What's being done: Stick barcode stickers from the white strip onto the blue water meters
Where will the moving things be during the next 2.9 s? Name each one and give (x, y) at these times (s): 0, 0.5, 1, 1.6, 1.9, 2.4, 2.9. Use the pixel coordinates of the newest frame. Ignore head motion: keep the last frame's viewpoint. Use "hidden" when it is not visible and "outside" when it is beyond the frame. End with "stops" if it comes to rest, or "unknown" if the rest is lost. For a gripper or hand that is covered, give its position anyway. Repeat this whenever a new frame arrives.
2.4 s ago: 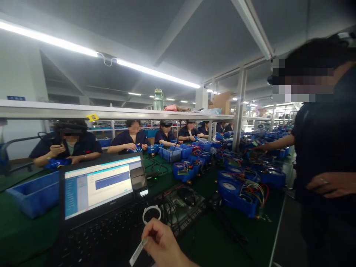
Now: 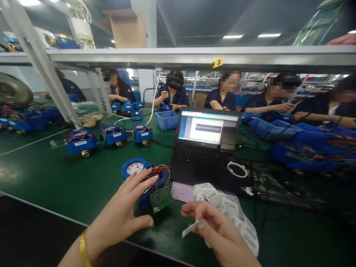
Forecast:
white barcode sticker: (190, 229) (187, 221) (184, 214) (170, 193) (158, 191) (156, 187) (156, 186)
green circuit board with wires: (161, 198) hidden hidden (145, 156) stops

